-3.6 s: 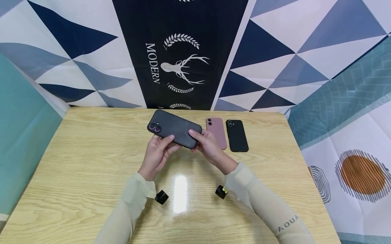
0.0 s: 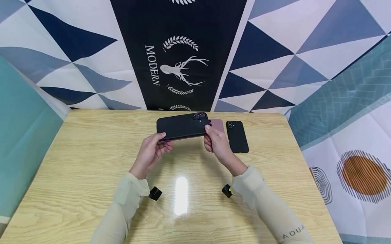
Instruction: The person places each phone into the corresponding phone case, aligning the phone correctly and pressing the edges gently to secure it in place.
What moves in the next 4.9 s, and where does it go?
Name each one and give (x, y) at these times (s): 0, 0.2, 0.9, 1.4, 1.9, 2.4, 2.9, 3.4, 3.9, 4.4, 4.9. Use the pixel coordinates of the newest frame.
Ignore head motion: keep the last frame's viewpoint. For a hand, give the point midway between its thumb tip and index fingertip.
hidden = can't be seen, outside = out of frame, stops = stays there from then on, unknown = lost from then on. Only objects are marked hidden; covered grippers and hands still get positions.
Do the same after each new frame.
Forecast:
right hand: (216, 133) (214, 133) (216, 135) (214, 134) (213, 132) (209, 134) (198, 137) (186, 141) (192, 144) (192, 142) (188, 145)

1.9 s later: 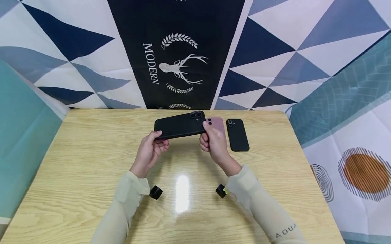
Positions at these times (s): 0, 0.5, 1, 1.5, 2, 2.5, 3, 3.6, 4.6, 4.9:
phone in black case: (180, 125) (182, 126) (185, 127) (188, 126) (188, 128) (187, 128) (189, 125) (186, 126) (179, 132) (176, 129)
left hand: (169, 134) (171, 135) (174, 136) (176, 136) (175, 135) (178, 138) (179, 138) (179, 138) (175, 135) (174, 133)
right hand: (212, 132) (209, 133) (198, 136) (186, 140) (192, 143) (191, 142) (187, 144) (187, 146) (194, 157) (190, 143)

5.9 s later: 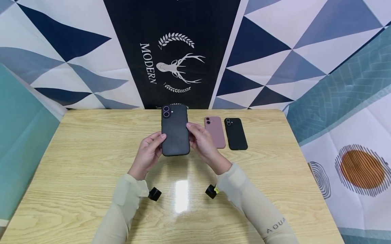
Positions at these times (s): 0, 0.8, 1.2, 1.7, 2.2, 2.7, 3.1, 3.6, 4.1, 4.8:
phone in black case: (175, 129) (174, 133) (177, 133) (178, 133) (179, 134) stops
left hand: (173, 134) (172, 137) (165, 135) (157, 136) (160, 138) stops

